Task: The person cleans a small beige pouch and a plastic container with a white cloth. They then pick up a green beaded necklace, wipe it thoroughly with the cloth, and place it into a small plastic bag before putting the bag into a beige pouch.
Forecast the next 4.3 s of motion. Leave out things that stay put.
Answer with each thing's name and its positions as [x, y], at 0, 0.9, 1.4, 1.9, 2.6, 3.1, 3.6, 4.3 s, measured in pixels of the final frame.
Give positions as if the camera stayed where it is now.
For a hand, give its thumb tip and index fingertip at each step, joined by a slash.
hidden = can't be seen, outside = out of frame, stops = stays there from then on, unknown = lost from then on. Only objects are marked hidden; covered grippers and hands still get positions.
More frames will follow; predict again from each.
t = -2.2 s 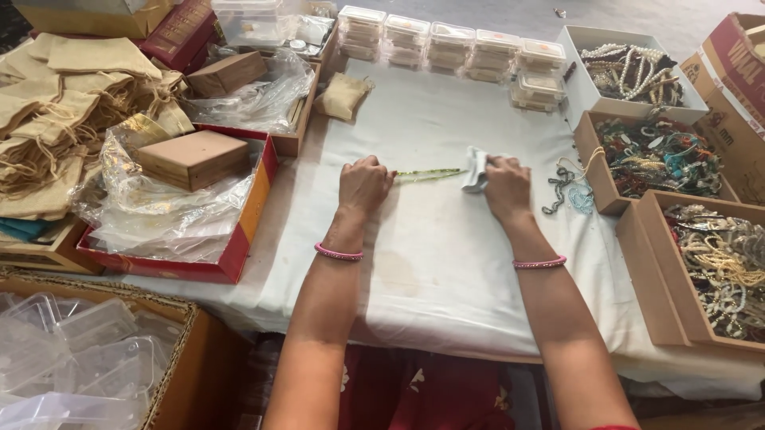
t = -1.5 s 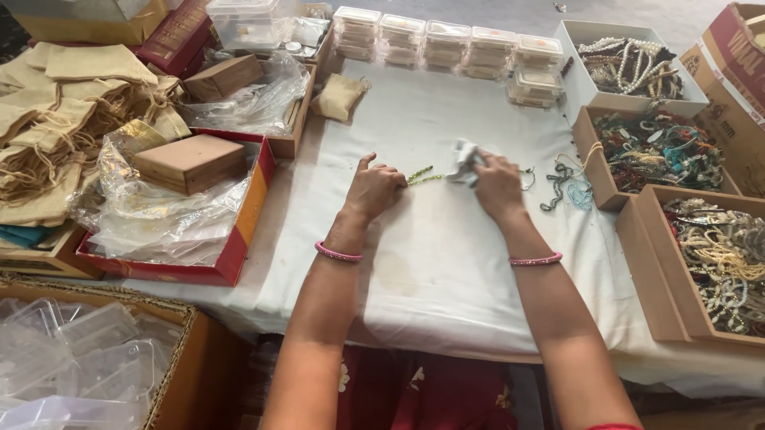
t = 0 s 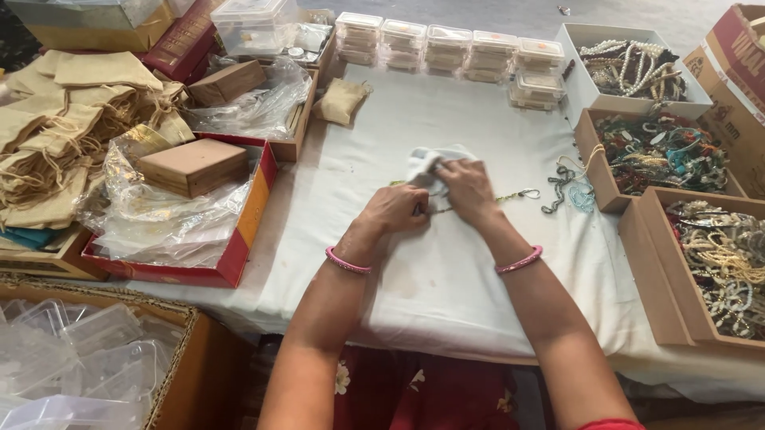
white cleaning cloth: [433, 165] [479, 156] [423, 188] [430, 149] [443, 134] [486, 155] [457, 167] [450, 137]
green beaded necklace: [445, 209] [449, 188] [392, 180] [403, 179] [417, 177] [424, 177] [413, 178] [421, 177]
left hand: [424, 218]/[419, 209] [410, 192]/[405, 190] [360, 175]/[360, 173] [370, 175]/[369, 172] [375, 175]/[364, 173] [373, 180]/[366, 176] [369, 178]/[367, 171] [372, 180]/[372, 178]
right hand: [447, 184]/[430, 170] [494, 171]/[489, 168] [443, 200]/[434, 187] [452, 173]/[447, 147] [446, 164]/[450, 135] [501, 172]/[503, 168] [469, 182]/[471, 171] [464, 161]/[460, 144]

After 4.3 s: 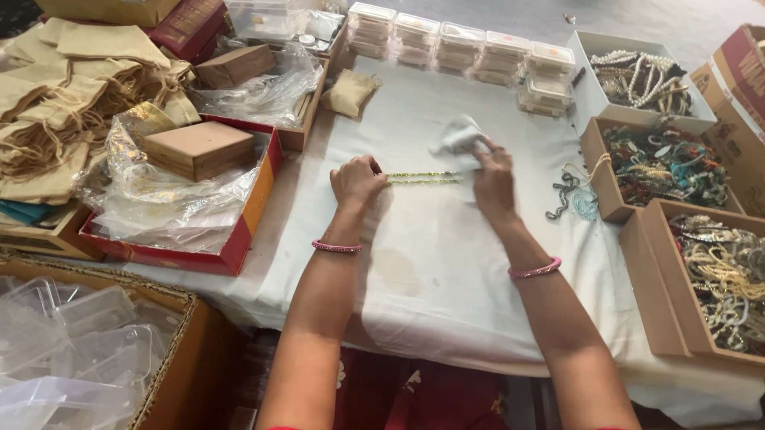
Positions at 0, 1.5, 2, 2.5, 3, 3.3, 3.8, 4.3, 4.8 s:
white cleaning cloth: [460, 140] [500, 147] [465, 160] [431, 179] [455, 138] [436, 162] [455, 178] [488, 145] [469, 168]
green beaded necklace: [428, 178] [442, 177] [425, 175] [400, 177] [431, 177] [405, 177] [437, 183] stops
left hand: [379, 177]/[378, 175] [386, 175]/[381, 172] [386, 174]/[381, 172] [389, 174]/[381, 172] [387, 174]/[382, 172] [387, 175]/[381, 173] [438, 146]/[430, 130] outside [548, 274]/[555, 225]
right hand: [473, 164]/[470, 147] [508, 170]/[512, 162] [478, 176]/[474, 173] [446, 186]/[441, 186] [473, 170]/[463, 143] [456, 179]/[436, 170] [479, 173]/[476, 172] [507, 164]/[501, 149] [488, 178]/[478, 171]

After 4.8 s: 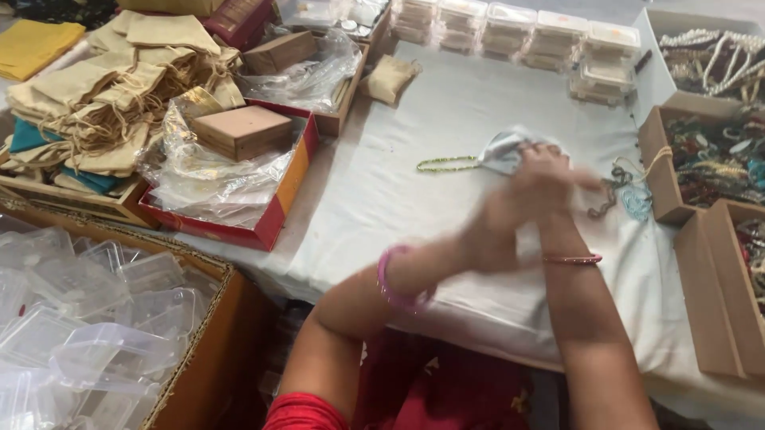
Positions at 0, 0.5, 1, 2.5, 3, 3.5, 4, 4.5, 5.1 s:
white cleaning cloth: [506, 150] [441, 127] [544, 139] [530, 132] [502, 132] [513, 144] [463, 159] [489, 158] [439, 162]
green beaded necklace: [454, 164] [444, 166] [475, 159] [476, 163] [471, 168] [470, 170] [433, 169] [455, 169] [515, 168]
left hand: [565, 251]/[572, 200] [426, 162]/[415, 145] [422, 159]/[421, 154] [426, 166]/[427, 161] [423, 164]/[418, 160] [428, 165]/[422, 159] [418, 163]/[418, 148] stops
right hand: [525, 160]/[516, 153] [472, 158]/[459, 136] [553, 157]/[555, 155] [549, 156]/[549, 138] [527, 142]/[525, 133] [529, 167]/[535, 156] [485, 171]/[470, 163] [510, 156]/[512, 148] [458, 179]/[447, 164]

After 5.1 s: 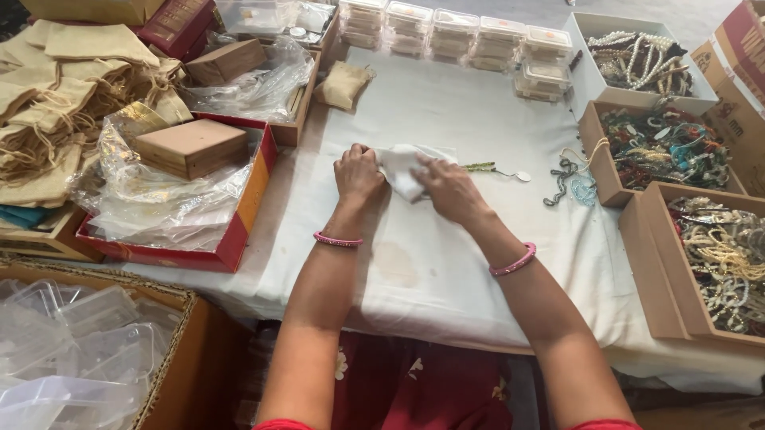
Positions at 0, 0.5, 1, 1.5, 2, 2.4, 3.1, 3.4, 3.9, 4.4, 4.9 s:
white cleaning cloth: [406, 168] [475, 126] [467, 153] [400, 171] [518, 103] [493, 127] stops
green beaded necklace: [476, 168] [430, 172] [426, 170] [471, 169] [453, 173] [449, 171] [437, 176] [422, 186] [429, 184] [413, 178] [425, 186]
left hand: [380, 167]/[377, 157] [391, 170]/[382, 164] [390, 172]/[382, 167] [390, 180]/[381, 157] [399, 171]/[389, 168] [420, 171]/[410, 167] [433, 155]/[444, 159] [423, 154]/[424, 157] [424, 173]/[427, 189] [409, 146]/[420, 155] [423, 173]/[428, 190]
right hand: [424, 183]/[412, 169] [482, 151]/[479, 134] [481, 167]/[477, 156] [425, 186]/[402, 169] [524, 138]/[524, 124] [484, 163]/[484, 159] [426, 197]/[428, 156] [429, 188]/[428, 178] [433, 180]/[443, 169] [419, 197]/[419, 188] [439, 176]/[445, 170]

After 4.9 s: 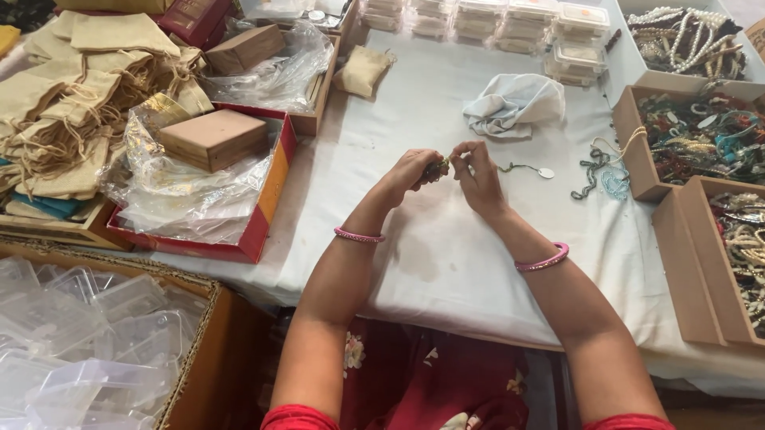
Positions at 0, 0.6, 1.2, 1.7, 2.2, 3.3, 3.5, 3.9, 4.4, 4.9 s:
green beaded necklace: [439, 167] [437, 138] [441, 133] [445, 162] [443, 160] [443, 144] [440, 161] [452, 161] [451, 169] [452, 171]
left hand: [437, 154]/[442, 172] [438, 166]/[435, 132] [432, 138]/[447, 132] [449, 173]/[442, 167] [445, 144]/[451, 165] [442, 165]/[441, 137] [452, 170]/[449, 158] [447, 168]/[450, 156] [443, 158]/[445, 143] [447, 160]/[449, 152]
right hand: [454, 158]/[460, 151] [450, 167]/[448, 155] [451, 171]/[455, 167] [455, 167]/[452, 166] [453, 168]/[450, 168] [449, 164]/[448, 156] [447, 164]/[447, 154] [451, 166]/[445, 153] [459, 158]/[446, 156] [461, 160]/[447, 159]

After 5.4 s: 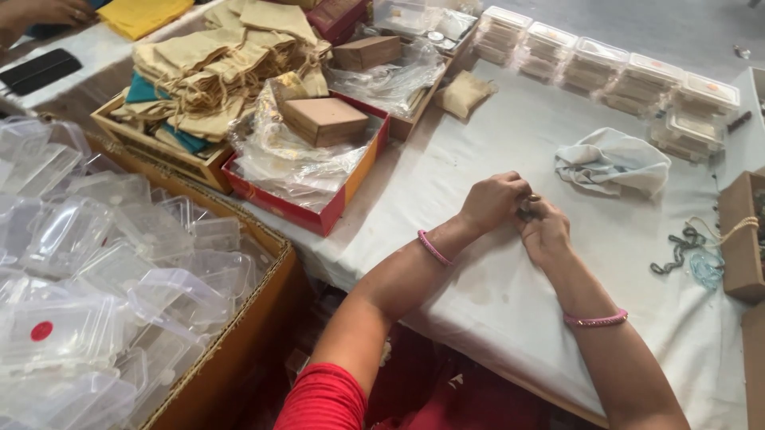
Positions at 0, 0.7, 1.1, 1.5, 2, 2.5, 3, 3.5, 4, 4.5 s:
green beaded necklace: [527, 207] [521, 209] [515, 208] [512, 210] [505, 214] [508, 217] [509, 219] [509, 218] [510, 213] [528, 203]
small clear plastic bag: hidden hidden hidden hidden hidden hidden hidden hidden [473, 72] [475, 183]
left hand: [523, 198]/[526, 194] [523, 200]/[520, 189] [503, 161]/[489, 156] [434, 92]/[431, 88] [370, 69]/[376, 68] [365, 70]/[360, 81] [367, 64]/[366, 66] [359, 42]/[361, 53] [469, 47]/[475, 59] [477, 165]/[477, 147]
right hand: [533, 202]/[526, 194] [535, 195]/[522, 188] [529, 196]/[515, 190] [525, 202]/[511, 194] [516, 206]/[503, 198] [518, 210]/[506, 202] [520, 210]/[505, 203] [521, 209]/[506, 203] [521, 203]/[507, 197] [540, 195]/[529, 189]

